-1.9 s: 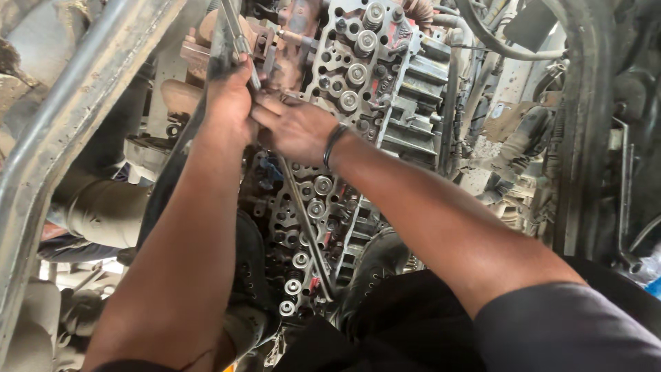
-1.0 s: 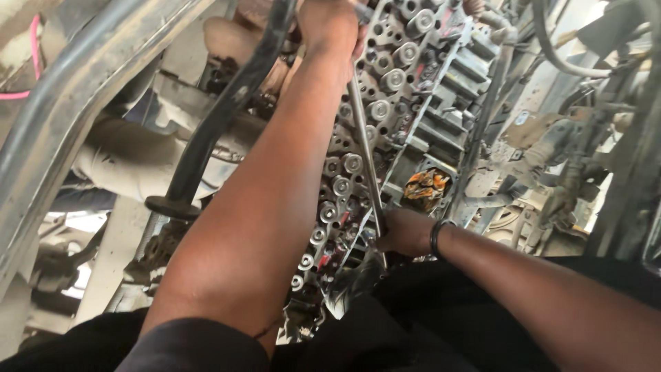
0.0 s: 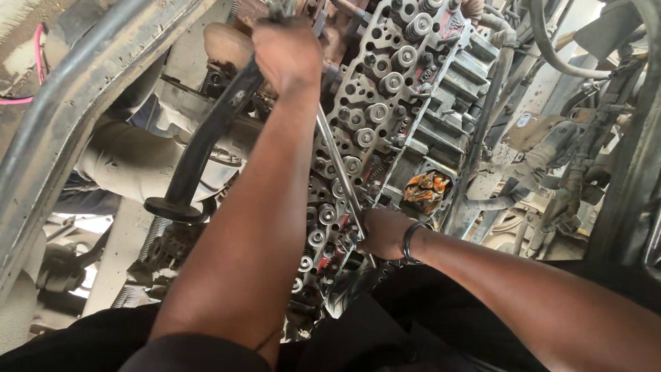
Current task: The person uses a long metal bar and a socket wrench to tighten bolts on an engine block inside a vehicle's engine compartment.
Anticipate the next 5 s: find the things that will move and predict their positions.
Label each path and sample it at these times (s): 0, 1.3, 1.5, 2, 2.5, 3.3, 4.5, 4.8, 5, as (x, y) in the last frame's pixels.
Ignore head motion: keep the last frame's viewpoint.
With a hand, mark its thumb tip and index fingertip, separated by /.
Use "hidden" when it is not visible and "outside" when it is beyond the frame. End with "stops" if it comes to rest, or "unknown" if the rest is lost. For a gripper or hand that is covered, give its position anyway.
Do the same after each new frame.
long steel socket wrench bar: (310, 93) (390, 44) (395, 56) (381, 54) (395, 47) (412, 42) (476, 119) (472, 109) (463, 97)
left hand: (292, 12)/(281, 23) (410, 22)/(393, 8) (413, 24)/(407, 27) (395, 29)/(390, 23) (406, 29)/(404, 26) (432, 28)/(429, 29) (494, 133)/(490, 89) (493, 105)/(490, 102) (487, 87)/(489, 82)
right hand: (360, 251)/(366, 236) (357, 215)/(357, 220) (361, 201)/(359, 224) (371, 189)/(372, 198) (375, 190)/(377, 199) (371, 200)/(374, 203) (393, 206)/(378, 214) (375, 203)/(357, 221) (365, 205)/(352, 218)

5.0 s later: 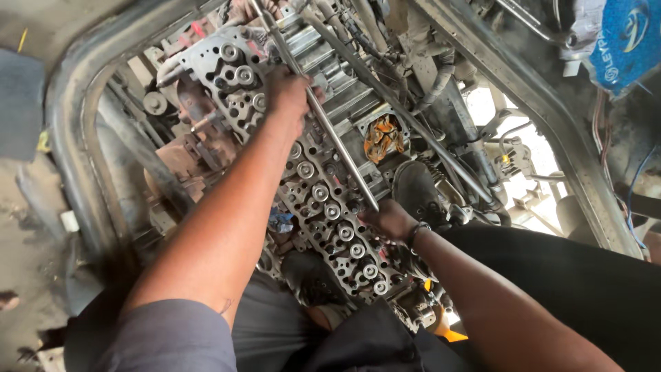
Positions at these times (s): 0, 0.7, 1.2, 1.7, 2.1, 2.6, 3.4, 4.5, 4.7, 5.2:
long steel socket wrench bar: (310, 96) (243, 167) (247, 181) (250, 179) (251, 144) (250, 137) (331, 95) (248, 166) (253, 174) (247, 142)
left hand: (308, 76)/(306, 71) (227, 144)/(229, 141) (226, 146)/(231, 145) (227, 144)/(235, 145) (243, 135)/(249, 137) (260, 124)/(260, 125) (354, 95)/(314, 70) (242, 136)/(240, 145) (241, 138)/(242, 147) (263, 131)/(258, 134)
right hand: (360, 213)/(366, 227) (362, 227)/(371, 227) (364, 229)/(373, 232) (361, 230)/(372, 234) (359, 226)/(364, 228) (358, 224)/(365, 222) (370, 206)/(373, 217) (365, 229)/(369, 225) (369, 229)/(369, 226) (357, 220)/(365, 226)

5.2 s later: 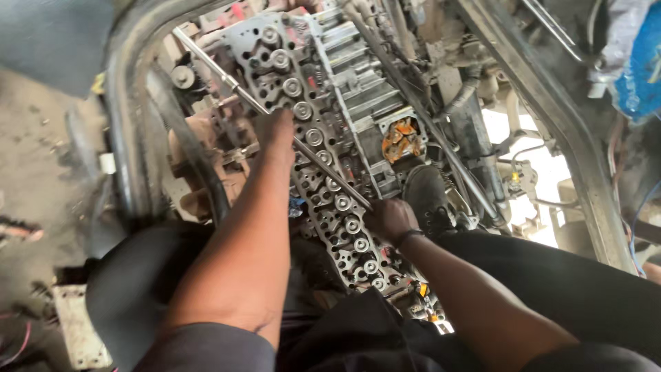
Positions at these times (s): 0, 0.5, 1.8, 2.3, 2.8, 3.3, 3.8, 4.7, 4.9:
long steel socket wrench bar: (274, 120) (275, 121) (310, 101) (340, 91) (341, 94) (339, 96) (342, 94) (254, 146) (242, 153)
left hand: (290, 112)/(284, 115) (292, 109)/(292, 112) (326, 99)/(322, 98) (357, 99)/(348, 83) (360, 96)/(356, 89) (360, 93)/(353, 78) (339, 73)/(334, 71) (259, 118)/(266, 130) (236, 159)/(237, 145)
right hand: (367, 211)/(373, 218) (364, 212)/(370, 215) (374, 205)/(378, 209) (377, 201)/(380, 209) (376, 198)/(383, 205) (378, 199)/(383, 205) (379, 215)/(385, 222) (373, 258)/(377, 258) (375, 254)/(384, 261)

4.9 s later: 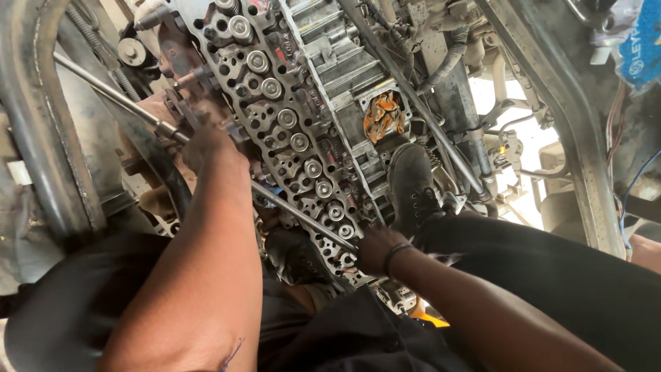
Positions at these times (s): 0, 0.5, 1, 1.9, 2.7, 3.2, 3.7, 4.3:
long steel socket wrench bar: (207, 153) (219, 151) (240, 116) (317, 84) (319, 86) (299, 72) (292, 75) (291, 79)
left hand: (202, 158)/(201, 142) (233, 147)/(228, 149) (261, 100)/(235, 112) (335, 64)/(329, 48) (337, 68)/(333, 64) (317, 63)/(314, 57) (304, 63)/(309, 62) (284, 46)/(288, 49)
right hand: (362, 257)/(372, 263) (377, 256)/(374, 257) (368, 259)/(370, 252) (356, 262)/(370, 256) (490, 210)/(498, 186) (376, 246)/(376, 237) (370, 247)/(371, 246) (366, 256)/(368, 253)

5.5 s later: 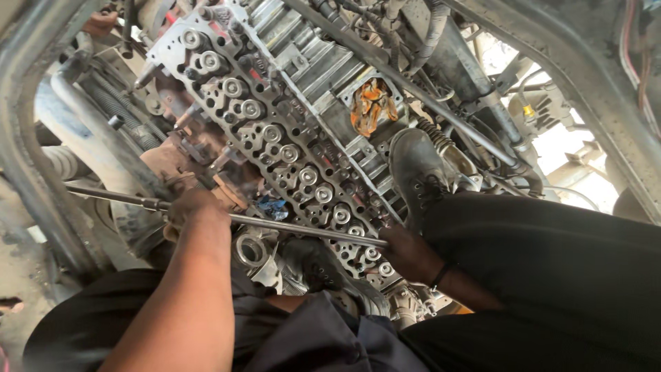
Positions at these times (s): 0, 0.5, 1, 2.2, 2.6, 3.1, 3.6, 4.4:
long steel socket wrench bar: (222, 217) (221, 146) (225, 153) (254, 121) (297, 96) (302, 95) (247, 162) (213, 187)
left hand: (197, 233)/(197, 221) (222, 141)/(226, 137) (225, 141)/(234, 146) (263, 110)/(260, 109) (312, 77)/(292, 69) (317, 68)/(311, 64) (218, 132)/(222, 132) (216, 180)/(212, 181)
right hand: (379, 250)/(382, 242) (375, 256)/(383, 249) (375, 257)/(382, 250) (375, 250)/(389, 258) (387, 244)/(389, 252) (382, 250)/(387, 254) (374, 259)/(377, 254) (380, 250)/(383, 246)

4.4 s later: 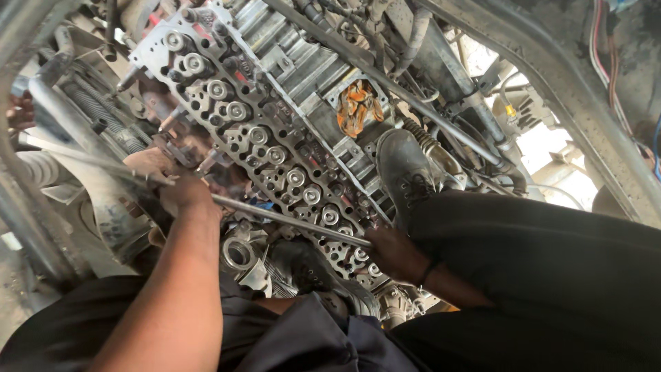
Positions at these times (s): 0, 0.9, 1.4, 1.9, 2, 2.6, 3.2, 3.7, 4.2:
long steel socket wrench bar: (198, 192) (210, 167) (230, 157) (247, 135) (253, 127) (287, 107) (213, 150) (190, 205) (196, 168)
left hand: (202, 185)/(199, 186) (202, 146)/(205, 142) (222, 137)/(225, 136) (248, 114)/(247, 116) (257, 108)/(256, 108) (300, 77)/(282, 64) (206, 133)/(203, 131) (192, 187)/(192, 187) (196, 158)/(194, 157)
right hand: (369, 249)/(371, 245) (360, 250)/(368, 251) (361, 251)/(370, 254) (362, 250)/(371, 253) (362, 248)/(371, 252) (365, 242)/(369, 245) (353, 254)/(360, 257) (357, 260)/(363, 254) (352, 254)/(357, 247)

